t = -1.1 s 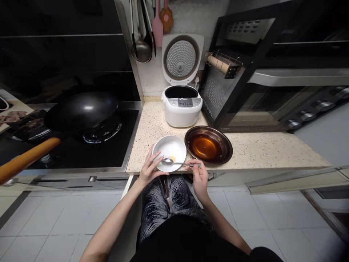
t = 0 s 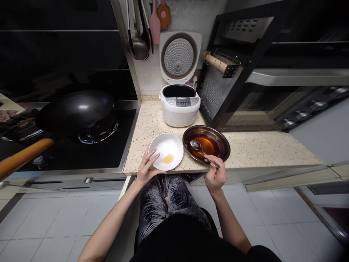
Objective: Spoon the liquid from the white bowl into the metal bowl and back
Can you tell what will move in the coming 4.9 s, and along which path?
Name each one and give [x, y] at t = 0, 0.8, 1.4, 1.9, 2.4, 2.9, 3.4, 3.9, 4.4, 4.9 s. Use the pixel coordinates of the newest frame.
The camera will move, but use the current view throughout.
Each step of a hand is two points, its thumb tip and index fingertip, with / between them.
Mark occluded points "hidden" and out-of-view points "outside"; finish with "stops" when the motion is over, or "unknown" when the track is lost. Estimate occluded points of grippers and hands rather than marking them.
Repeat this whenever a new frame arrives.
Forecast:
white bowl: [166, 151] [165, 150] [175, 131] [189, 129] [193, 131] [196, 130] [193, 129] [194, 129] [195, 130] [195, 132]
metal spoon: [202, 152] [208, 152] [224, 143] [218, 136] [212, 139] [211, 142] [228, 147] [222, 151] [221, 152] [219, 151]
left hand: [164, 172]/[158, 155] [164, 168]/[158, 153] [175, 152]/[168, 135] [186, 149]/[185, 133] [189, 151]/[191, 137] [193, 151]/[194, 134] [189, 149]/[190, 134] [189, 146]/[193, 135] [189, 148]/[194, 136] [189, 148]/[196, 139]
right hand: [212, 164]/[208, 159] [219, 162]/[214, 158] [243, 154]/[236, 150] [232, 140]/[223, 139] [227, 139]/[219, 139] [230, 140]/[223, 140] [251, 152]/[244, 150] [239, 155]/[232, 153] [233, 156]/[227, 154] [233, 153]/[226, 153]

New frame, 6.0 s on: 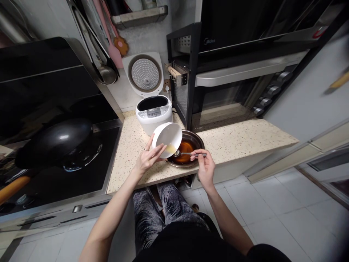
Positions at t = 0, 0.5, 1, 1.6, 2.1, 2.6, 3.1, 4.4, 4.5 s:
white bowl: [167, 140] [163, 138] [159, 137] [144, 141] [135, 157] [136, 158] [136, 156] [158, 135] [158, 136]
metal spoon: [188, 154] [188, 153] [190, 153] [191, 149] [183, 150] [181, 150] [181, 152] [184, 144] [184, 145]
left hand: [164, 156]/[168, 148] [163, 154]/[161, 143] [161, 155]/[157, 142] [147, 156]/[137, 145] [136, 167]/[128, 160] [138, 168]/[130, 161] [139, 167]/[130, 159] [159, 152]/[150, 137] [158, 153]/[150, 137]
right hand: [199, 153]/[195, 153] [203, 153]/[198, 153] [207, 153]/[202, 153] [206, 151]/[202, 150] [190, 162]/[182, 159] [188, 161]/[180, 159] [187, 162]/[180, 161] [200, 133]/[198, 137] [200, 134]/[198, 136]

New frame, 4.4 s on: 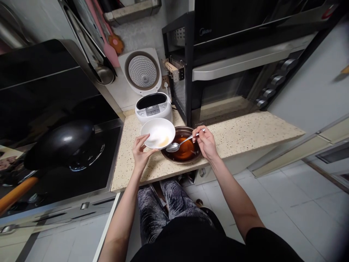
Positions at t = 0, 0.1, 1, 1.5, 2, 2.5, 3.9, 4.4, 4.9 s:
white bowl: [158, 133] [158, 133] [154, 137] [137, 154] [133, 163] [134, 163] [91, 180] [89, 180] [129, 162]
metal bowl: [183, 145] [183, 145] [183, 145] [183, 145] [183, 145] [183, 145] [146, 155] [131, 160] [124, 163]
metal spoon: [184, 141] [184, 141] [180, 132] [150, 153] [145, 165] [166, 160] stops
left hand: [159, 149]/[149, 135] [158, 150]/[150, 135] [154, 151]/[146, 138] [140, 167]/[130, 158] [137, 175]/[128, 166] [138, 175]/[128, 167] [96, 195]/[77, 192] [93, 196]/[72, 192] [131, 181]/[115, 167]
right hand: [199, 129]/[197, 133] [200, 130]/[198, 132] [199, 124]/[199, 128] [155, 151]/[153, 153] [146, 166]/[144, 168] [159, 165]/[156, 159] [162, 147]/[166, 153] [146, 149]/[148, 156] [157, 143]/[154, 144]

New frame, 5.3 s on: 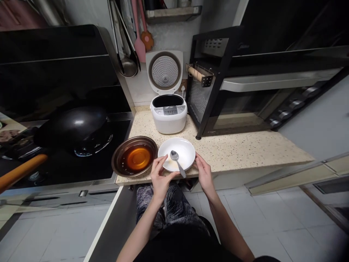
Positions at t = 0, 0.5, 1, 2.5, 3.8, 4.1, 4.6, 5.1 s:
metal spoon: [178, 162] [178, 162] [178, 162] [181, 154] [178, 152] [173, 150] [146, 164] [146, 163]
left hand: [179, 170]/[168, 156] [180, 169]/[169, 156] [182, 170]/[166, 152] [117, 162]/[113, 154] [120, 161]/[127, 155] stops
right hand: [197, 158]/[192, 151] [192, 156]/[188, 151] [194, 156]/[193, 150] [191, 153]/[189, 154] [190, 156]/[187, 160] [189, 155]/[184, 158] [158, 167]/[154, 171] [159, 166]/[155, 170]

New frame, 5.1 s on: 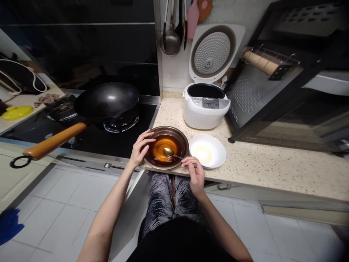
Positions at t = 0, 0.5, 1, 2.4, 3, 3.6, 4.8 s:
metal spoon: [177, 156] [183, 157] [190, 159] [216, 158] [212, 159] [191, 155] [178, 157]
right hand: [190, 163]/[185, 166] [198, 165]/[192, 168] [207, 167]/[200, 171] [230, 170]/[222, 171] [217, 175]/[211, 173] [208, 167]/[201, 169] [191, 163]/[185, 166]

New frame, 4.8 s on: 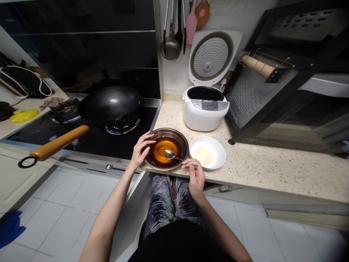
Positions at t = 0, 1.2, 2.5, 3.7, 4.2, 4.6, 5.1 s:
metal spoon: [178, 158] [186, 159] [209, 158] [207, 158] [195, 158] [182, 156] [180, 156]
right hand: [191, 164]/[185, 167] [202, 170]/[196, 173] [218, 174]/[211, 173] [209, 176]/[201, 174] [205, 179]/[199, 176] [191, 172]/[184, 170] [189, 167]/[183, 167]

